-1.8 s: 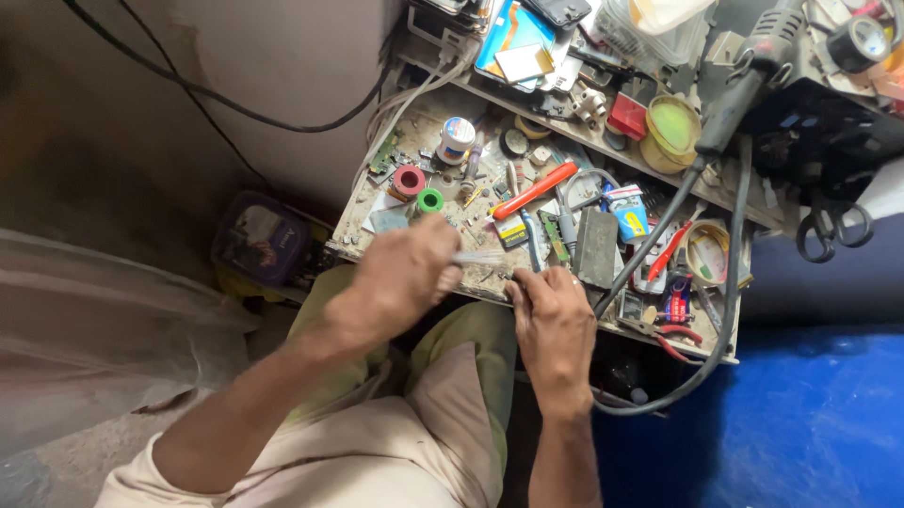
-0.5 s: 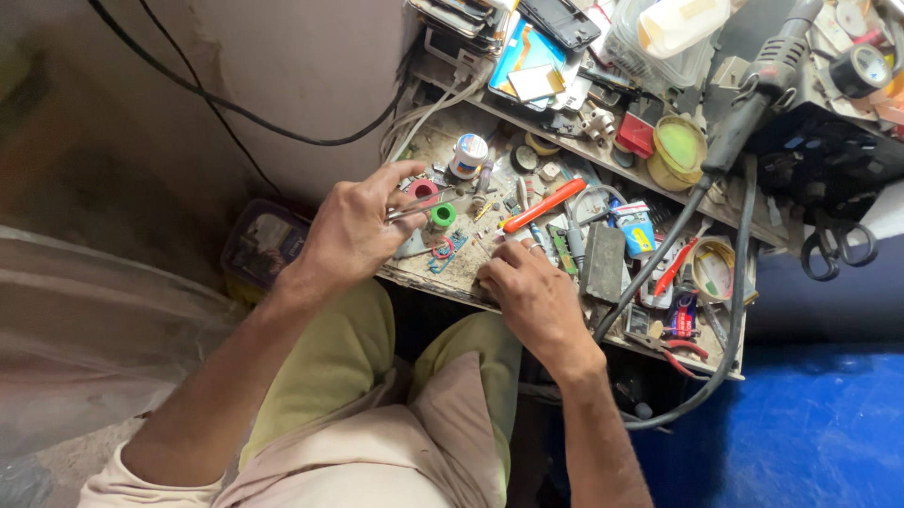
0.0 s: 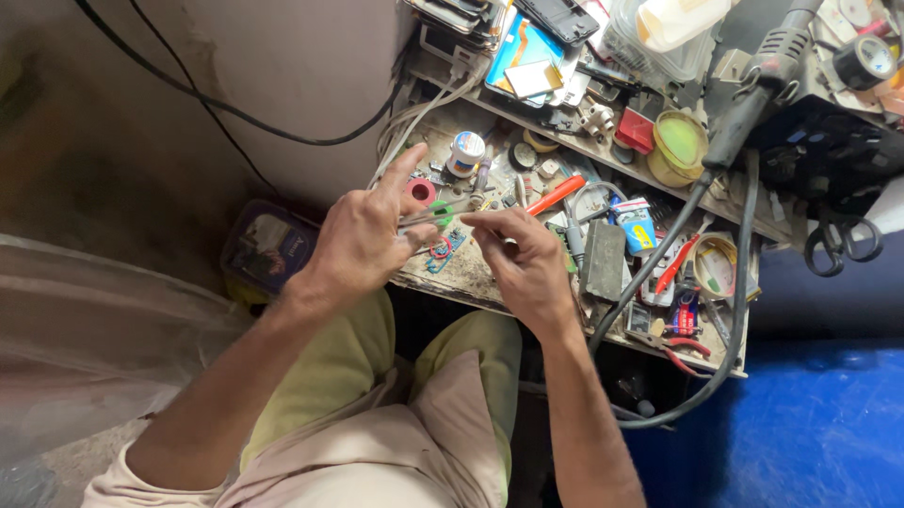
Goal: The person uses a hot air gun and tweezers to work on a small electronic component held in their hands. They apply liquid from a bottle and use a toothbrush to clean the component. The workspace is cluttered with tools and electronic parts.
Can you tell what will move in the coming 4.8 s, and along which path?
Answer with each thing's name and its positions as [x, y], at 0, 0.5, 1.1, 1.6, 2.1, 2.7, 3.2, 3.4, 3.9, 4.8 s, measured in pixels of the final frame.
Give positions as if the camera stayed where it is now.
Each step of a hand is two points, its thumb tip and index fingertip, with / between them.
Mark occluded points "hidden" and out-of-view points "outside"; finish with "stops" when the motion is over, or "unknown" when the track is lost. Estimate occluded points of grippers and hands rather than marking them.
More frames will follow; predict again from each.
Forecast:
metal tweezers: [431, 214] [426, 222] [418, 219] [416, 225] [397, 215] [396, 229] [394, 227] [395, 224] [385, 229] [391, 290]
left hand: [433, 232]/[419, 143] [441, 230]/[417, 140] [442, 230]/[410, 147] [447, 233]/[430, 154] [415, 221]/[415, 166] [407, 231]/[409, 215] [406, 232]/[400, 219] [413, 228]/[395, 222] [394, 238]/[401, 206] [406, 295]/[405, 271]
right hand: [475, 235]/[466, 219] [457, 236]/[456, 227] [458, 234]/[459, 238] [457, 236]/[460, 237] [469, 233]/[466, 241] [517, 191]/[521, 195] [519, 189]/[520, 173] [514, 189]/[514, 173] [530, 181]/[528, 170] [512, 284]/[513, 273]

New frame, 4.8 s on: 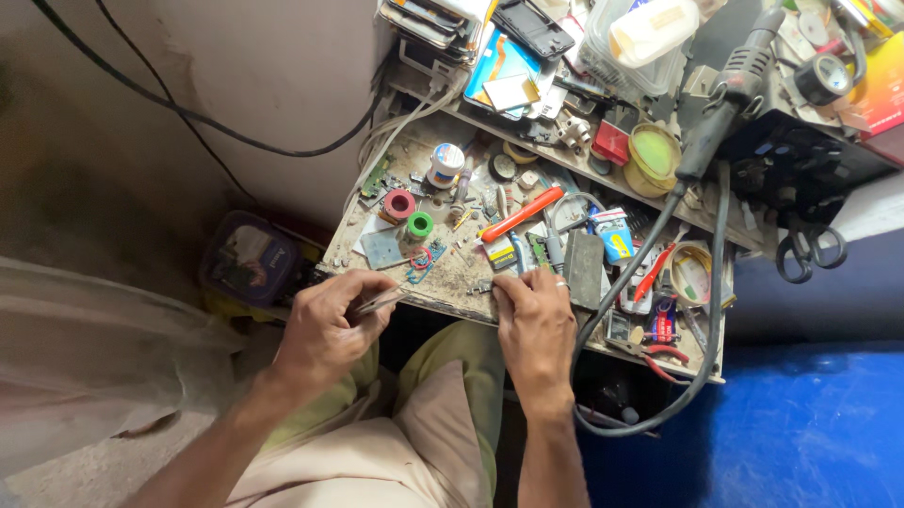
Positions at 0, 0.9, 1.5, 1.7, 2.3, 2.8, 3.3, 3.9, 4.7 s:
metal tweezers: [374, 302] [428, 263] [397, 255] [395, 263] [466, 385] [482, 396] [536, 325] [664, 372] [752, 337]
red-handled pliers: [655, 356] [655, 356] [655, 356] [655, 356] [655, 356] [655, 356] [655, 356] [655, 356] [704, 306]
left hand: [390, 306]/[389, 282] [404, 278]/[412, 246] [395, 263]/[393, 243] [395, 275]/[395, 249] [439, 409]/[453, 347] [466, 440]/[479, 375] [401, 308]/[396, 287] [404, 302]/[396, 286] [418, 310]/[408, 296]
right hand: [495, 291]/[496, 280] [420, 412]/[421, 399] [446, 418]/[449, 406] [430, 414]/[437, 398] [441, 410]/[462, 389] [477, 394]/[493, 378] [505, 321]/[512, 314] [612, 375]/[620, 359] [737, 331]/[747, 330]

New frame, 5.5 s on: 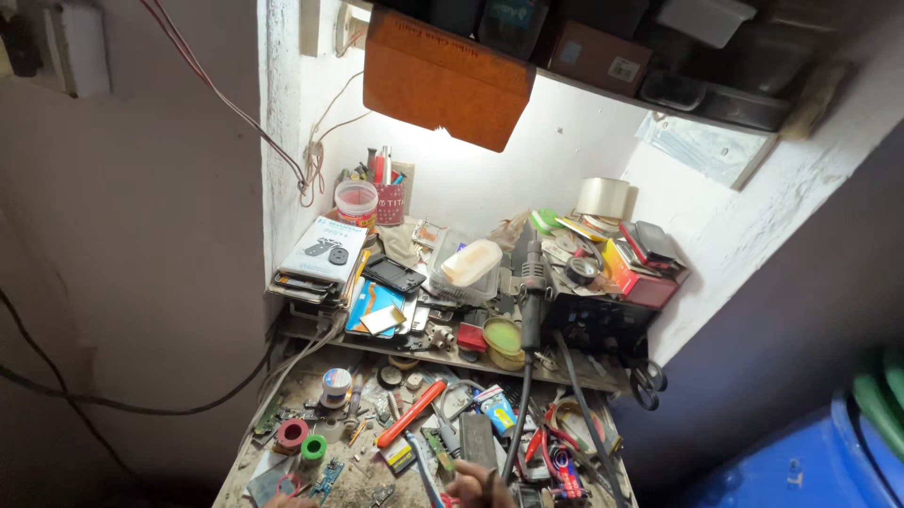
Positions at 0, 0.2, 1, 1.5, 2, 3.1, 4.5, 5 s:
metal tweezers: [489, 484] [484, 485] [463, 489] [451, 496] [458, 497] [450, 498] [398, 475] [394, 488]
small blue circuit board: [328, 480] [328, 480] [328, 480] [328, 480] [328, 480] [352, 491] [353, 496] [345, 502]
left hand: [333, 499]/[324, 487] [329, 502]/[321, 488] outside/[329, 506] [339, 507]/[319, 498] [338, 505]/[313, 503] [340, 503]/[333, 496] [325, 507]/[325, 495] outside/[310, 465]
right hand: [469, 464]/[461, 456] [458, 484]/[425, 475] [440, 476]/[450, 464] [423, 484]/[432, 473] [434, 486]/[444, 476] [426, 485]/[436, 472] [387, 495]/[369, 501] outside/[365, 506]

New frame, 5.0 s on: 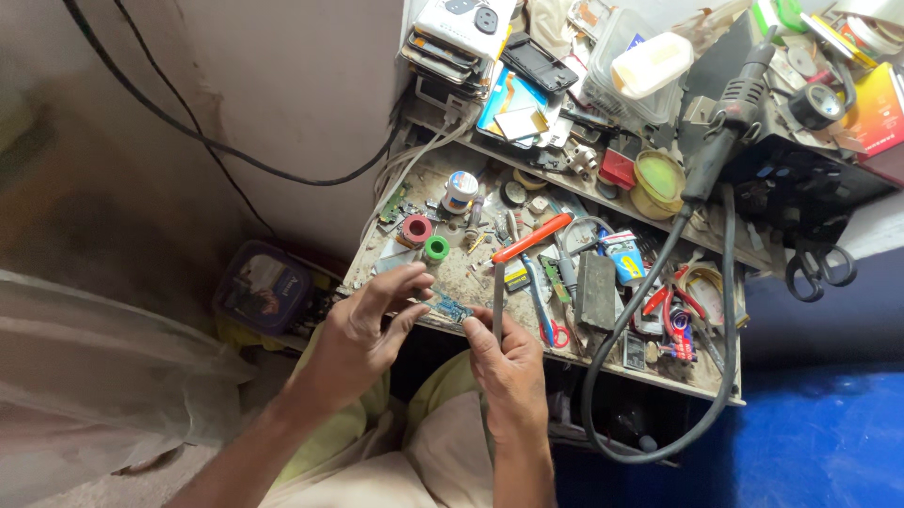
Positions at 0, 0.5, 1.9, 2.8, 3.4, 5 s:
metal tweezers: [497, 303] [496, 305] [614, 314] [452, 331] [429, 341] hidden
small blue circuit board: [449, 308] [447, 312] [421, 323] [401, 315] [389, 326] [374, 334]
gray rectangular block: [595, 292] [595, 292] [594, 291] [458, 309] [424, 308] [416, 319]
left hand: [423, 312]/[419, 268] [422, 319]/[400, 252] [399, 315]/[406, 327] [383, 326]/[393, 333] [382, 337]/[394, 338] unknown
right hand: [471, 323]/[465, 312] [473, 326]/[466, 317] [593, 304]/[618, 296] [463, 337]/[490, 306] [429, 346]/[449, 308] [717, 350]/[724, 341]

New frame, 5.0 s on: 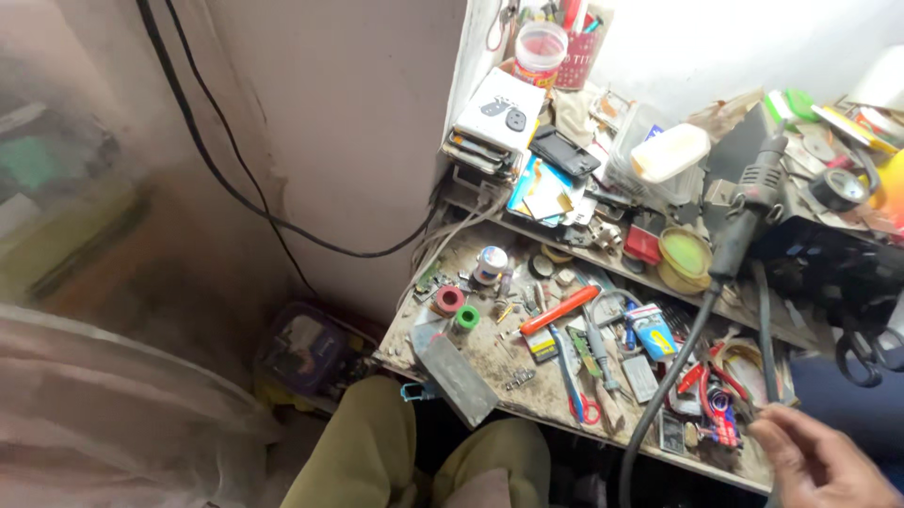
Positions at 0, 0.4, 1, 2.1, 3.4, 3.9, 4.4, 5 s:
metal tweezers: hidden outside [418, 481] [411, 470] hidden [528, 463] [524, 488] [414, 479]
hot air gun: [750, 206] [750, 206] [750, 206] [750, 206] [813, 212] [573, 433] [567, 466] [530, 387]
right hand: [761, 431]/[768, 422] [882, 318]/outside outside [797, 295]/[820, 289] [789, 252]/[786, 254] [549, 503]/[599, 492] outside/[611, 505] [519, 367]/[532, 372]

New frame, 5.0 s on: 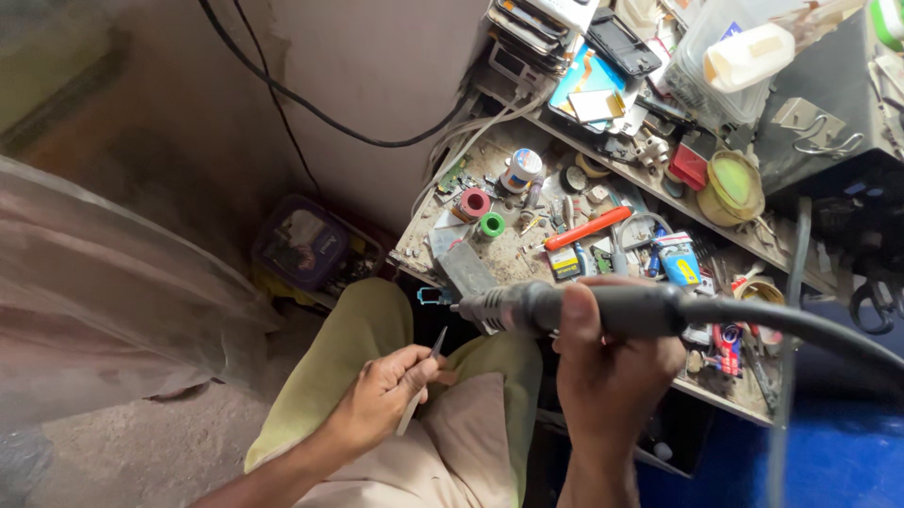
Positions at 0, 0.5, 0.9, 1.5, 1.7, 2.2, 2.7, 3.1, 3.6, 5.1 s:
metal tweezers: [421, 381] [443, 370] [442, 366] [443, 366] [444, 365] [440, 373] [436, 363] [440, 374] [439, 367] [436, 363]
hot air gun: [565, 308] [552, 280] [545, 274] stops
left hand: [433, 363]/[442, 373] [447, 351]/[451, 366] [446, 344]/[451, 360] [446, 343]/[450, 361] [447, 342]/[449, 362] [443, 359]/[452, 370] [440, 346]/[447, 360] [446, 358]/[451, 380] [446, 351]/[450, 371] [444, 346]/[449, 365]
right hand: [574, 286]/[580, 292] [541, 258]/[559, 275] [533, 252]/[551, 272] [528, 248]/[544, 266] [527, 248]/[544, 263] [529, 246]/[547, 261] [535, 247]/[552, 262] [539, 249]/[558, 268] [536, 249]/[556, 269] [531, 249]/[550, 268]

